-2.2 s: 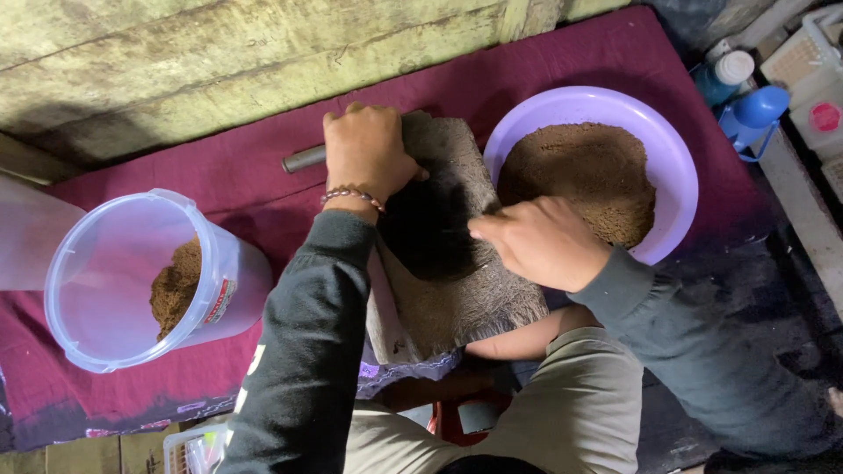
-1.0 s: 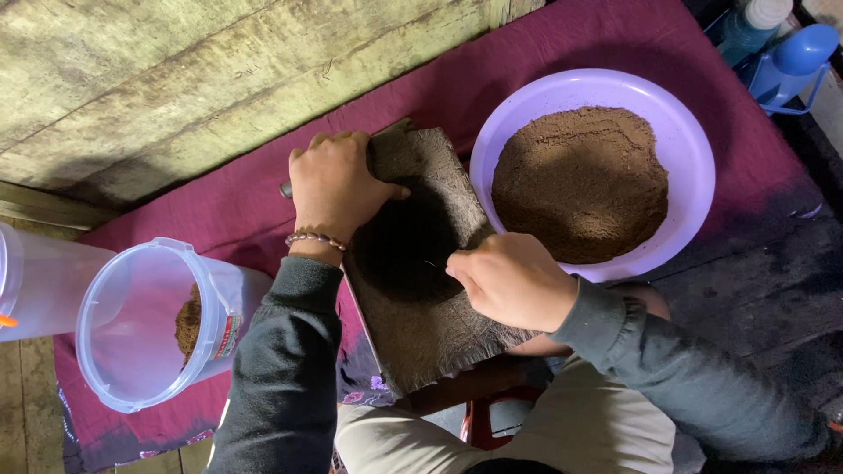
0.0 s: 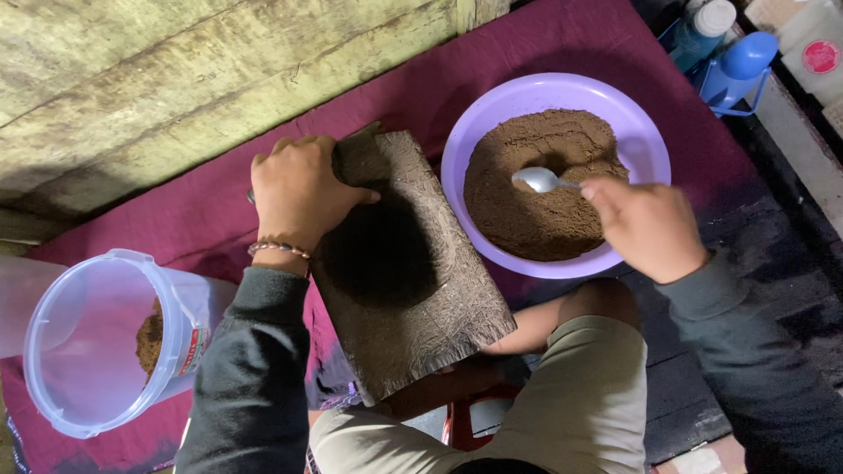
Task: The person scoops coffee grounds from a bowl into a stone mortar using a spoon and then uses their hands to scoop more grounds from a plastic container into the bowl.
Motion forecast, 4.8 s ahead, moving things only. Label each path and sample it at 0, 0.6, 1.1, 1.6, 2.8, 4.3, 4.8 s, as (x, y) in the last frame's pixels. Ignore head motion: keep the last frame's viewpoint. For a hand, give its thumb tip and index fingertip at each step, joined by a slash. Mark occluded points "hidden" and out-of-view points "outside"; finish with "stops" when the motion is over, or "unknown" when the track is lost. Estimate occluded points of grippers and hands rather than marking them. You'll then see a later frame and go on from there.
metal spoon: (561, 183) (438, 229) (405, 250) (403, 232) (412, 218) (437, 259) (567, 172)
right hand: (596, 193)/(587, 185) (506, 231)/(475, 231) (452, 237)/(415, 243) (444, 233)/(412, 229) (455, 232)/(424, 222) (488, 239)/(468, 241) (598, 196)/(584, 182)

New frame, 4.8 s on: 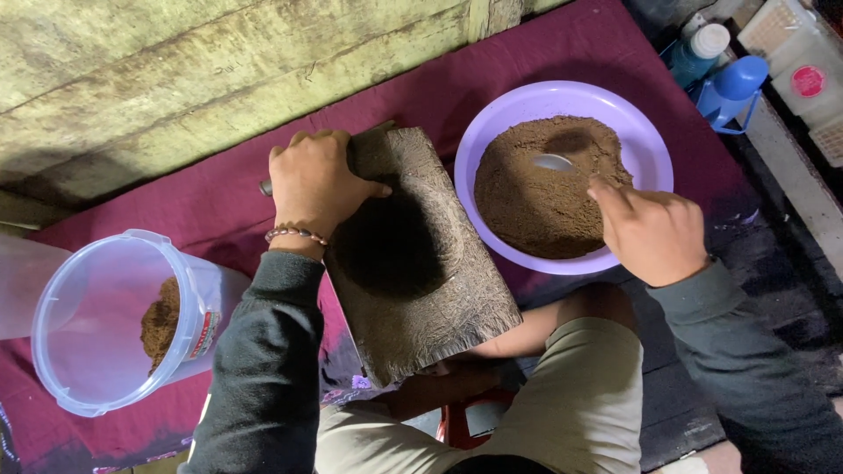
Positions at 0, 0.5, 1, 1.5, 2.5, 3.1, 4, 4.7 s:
rectangular block mortar: (408, 255) (412, 259) (409, 262) (407, 262) (407, 255) (399, 254) (364, 263) (374, 261)
metal spoon: (577, 174) (424, 221) (412, 237) (410, 215) (429, 254) (600, 182) (589, 235) (574, 263)
left hand: (392, 195)/(342, 161) (386, 196)/(348, 152) (383, 195)/(344, 153) (381, 194)/(339, 151) (377, 196)/(340, 151) (387, 195)/(337, 163) (344, 210)/(299, 163) (316, 244)/(237, 193)
right hand: (606, 197)/(593, 184) (464, 236)/(436, 231) (449, 249)/(423, 251) (446, 240)/(426, 233) (483, 232)/(465, 240) (628, 207)/(619, 193) (630, 245)/(616, 233) (619, 255)/(612, 231)

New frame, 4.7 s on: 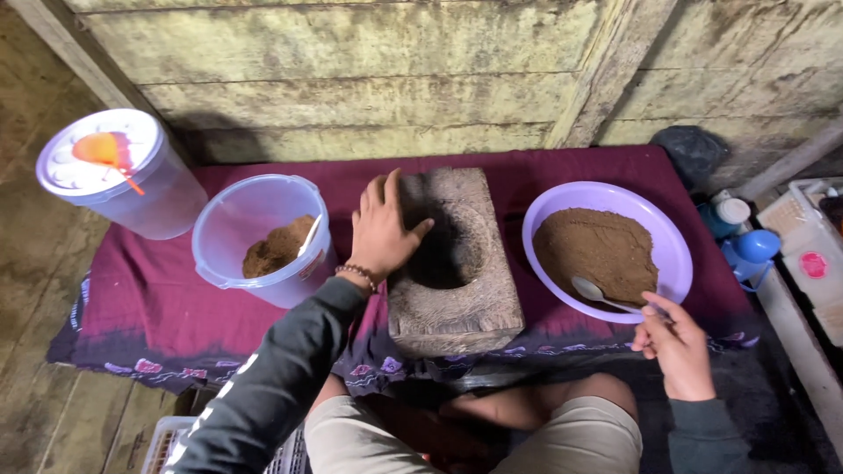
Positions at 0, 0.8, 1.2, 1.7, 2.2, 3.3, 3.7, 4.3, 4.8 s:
rectangular block mortar: (452, 261) (450, 261) (441, 258) (400, 252) (398, 251) (387, 247) (382, 239) stops
metal spoon: (613, 302) (623, 294) (623, 294) (623, 294) (623, 294) (623, 294) (623, 294) (623, 294) (572, 280)
purple bowl of coffee grounds: (607, 252) (607, 252) (607, 252) (607, 252) (607, 252) (607, 246) (564, 262) (523, 278) (523, 285)
left hand: (431, 223)/(396, 171) (393, 240)/(389, 244) (390, 232)/(384, 232) (355, 225)/(347, 224) (383, 251)/(367, 225) (443, 321)/(426, 291) (515, 330)/(487, 290) (484, 313)/(476, 344) (461, 320)/(463, 306)
right hand: (646, 313)/(643, 296) (530, 297)/(496, 288) (503, 301)/(504, 297) (461, 294)/(458, 292) (446, 288)/(438, 278) (628, 294)/(653, 287) (596, 314)/(615, 305) (591, 286)/(640, 261) (592, 289)/(601, 285)

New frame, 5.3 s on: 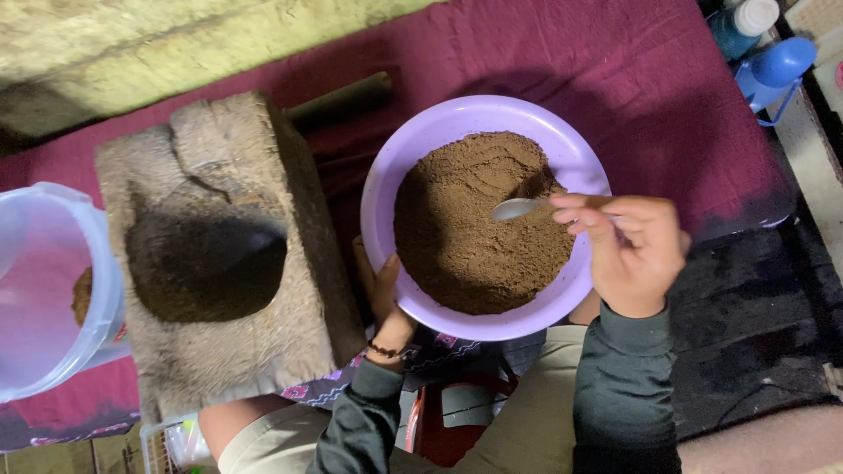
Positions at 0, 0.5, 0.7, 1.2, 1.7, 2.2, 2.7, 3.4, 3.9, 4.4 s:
metal spoon: (547, 203) (532, 127) (500, 143) (508, 146) (529, 156) (495, 229) (533, 250) (541, 218) (546, 204) hidden
small white plastic spoon: (98, 293) (98, 293) (98, 293) (98, 293) (98, 293) (98, 293) (98, 293) (98, 293) (96, 287) (4, 295)
left hand: (397, 264)/(380, 240) (392, 269)/(365, 256) (401, 276)/(376, 250) (405, 271)/(396, 240) (397, 266)/(391, 228) (399, 260)/(388, 225) (396, 317)/(409, 285) (111, 282)/(97, 260) (66, 292)/(113, 295) outside
right hand: (591, 207)/(602, 212) (584, 162)/(572, 154) (542, 185)/(533, 176) (563, 166)/(568, 174) (604, 188)/(605, 178) (548, 240)/(541, 230) (584, 249)/(578, 232) (583, 209)/(576, 200) (586, 197)/(583, 185) unknown

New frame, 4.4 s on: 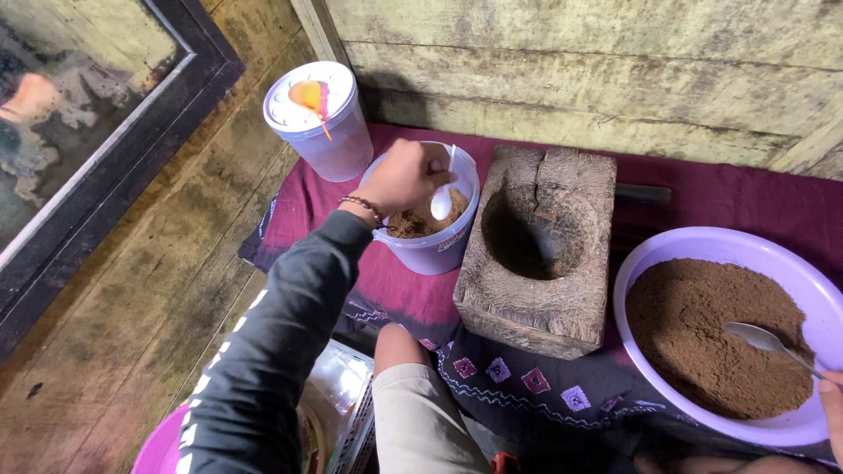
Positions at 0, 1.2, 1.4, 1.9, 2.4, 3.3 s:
metal spoon: hidden (807, 359) (808, 359) (737, 366) (795, 347) (805, 332)
small white plastic spoon: (445, 188) (674, 290) (689, 295) (680, 282) (686, 274) (678, 273)
left hand: (452, 177)/(446, 175) (656, 261)/(658, 257) (685, 284)/(665, 273) (672, 268)/(661, 259) (669, 255)/(659, 256) (655, 255)/(651, 251)

